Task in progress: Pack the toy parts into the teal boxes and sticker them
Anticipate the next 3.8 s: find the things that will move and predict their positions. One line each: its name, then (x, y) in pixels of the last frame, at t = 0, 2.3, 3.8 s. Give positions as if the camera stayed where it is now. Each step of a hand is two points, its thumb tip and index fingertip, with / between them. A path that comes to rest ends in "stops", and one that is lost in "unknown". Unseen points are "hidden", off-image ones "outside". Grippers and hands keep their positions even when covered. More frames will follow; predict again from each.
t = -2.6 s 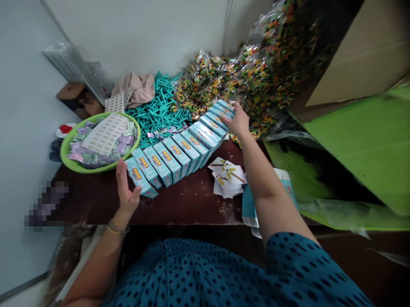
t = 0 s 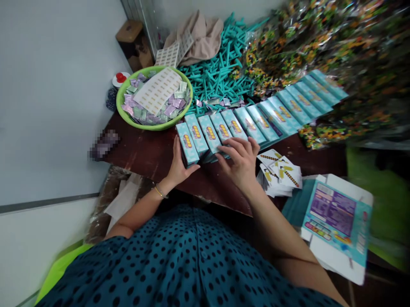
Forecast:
row of teal boxes: (258, 124) (245, 125) (261, 123)
right hand: (218, 153)/(214, 147) (278, 124)/(272, 117) (266, 115)/(279, 105)

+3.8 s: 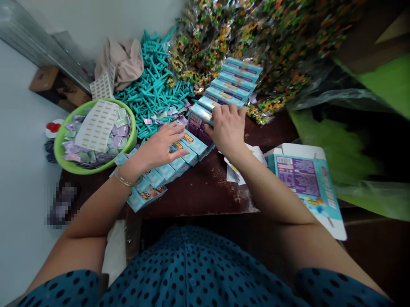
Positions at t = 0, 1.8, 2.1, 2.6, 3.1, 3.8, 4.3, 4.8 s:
row of teal boxes: (199, 132) (194, 132) (196, 129) (200, 124) (195, 127) (189, 128) (184, 129) (187, 132)
left hand: (188, 153)/(190, 135) (129, 184)/(129, 164) (163, 157)/(163, 134) (189, 158)/(191, 138) (185, 163)/(188, 141) (184, 166)/(186, 143) (183, 169)/(185, 143) (158, 144)/(159, 111)
right hand: (201, 122)/(207, 110) (252, 62)/(250, 72) (216, 119)/(213, 119) (203, 131)/(207, 126) (193, 130)/(193, 127) (194, 120)/(193, 120) (190, 123)/(194, 107) (186, 126)/(183, 113)

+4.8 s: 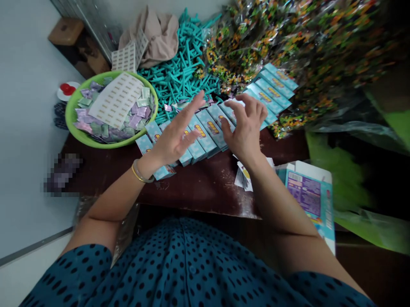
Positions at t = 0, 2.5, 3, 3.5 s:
row of teal boxes: (218, 125) (229, 124) (223, 126) (217, 127)
left hand: (203, 131)/(208, 96) (172, 170)/(162, 149) unknown
right hand: (219, 119)/(220, 105) (187, 152)/(185, 123) (243, 115)/(243, 95) (268, 99)/(263, 87)

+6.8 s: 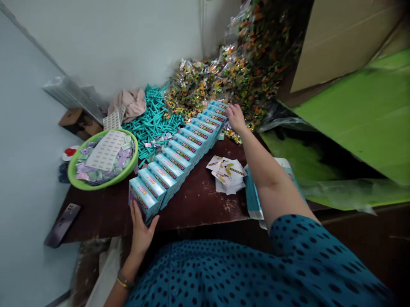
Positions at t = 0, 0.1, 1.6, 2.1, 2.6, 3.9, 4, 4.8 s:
row of teal boxes: (181, 156) (181, 156) (182, 168) stops
white sticker sheet: (106, 151) (106, 151) (41, 141) (152, 226) (172, 243) (169, 260) (169, 261) (158, 262)
left hand: (156, 215)/(133, 200) (155, 217)/(132, 203) outside (111, 226)/(112, 223) (138, 243)/(141, 230) (172, 245)/(167, 238) (175, 244)/(172, 245) (163, 244)/(162, 248)
right hand: (227, 108)/(226, 107) (228, 108)/(226, 107) (233, 187)/(233, 172) (193, 208)/(187, 190) (199, 230)/(195, 222) (187, 240)/(189, 240) (185, 239)/(188, 240) (196, 212)/(199, 211)

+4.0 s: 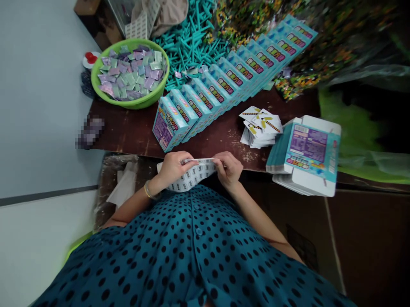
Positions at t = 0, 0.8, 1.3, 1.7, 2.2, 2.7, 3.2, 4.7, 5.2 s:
white sticker sheet: (189, 174) (179, 172) (181, 169) (184, 173) (186, 171) (188, 172) (191, 172) (234, 144) (234, 152)
left hand: (200, 161)/(194, 164) (187, 160)/(183, 164) (191, 161)/(188, 163) (194, 164)/(191, 166) (195, 164)/(190, 165) (197, 163)/(192, 166) (197, 163)/(192, 165) (215, 140)/(216, 141) (219, 142)/(216, 145)
right hand: (211, 159)/(210, 163) (224, 143)/(226, 144) (205, 156)/(207, 155) (207, 159)/(209, 158) (208, 162)/(210, 161) (209, 158)/(210, 157) (214, 153)/(215, 147) (212, 136)/(211, 131) (218, 137)/(215, 138)

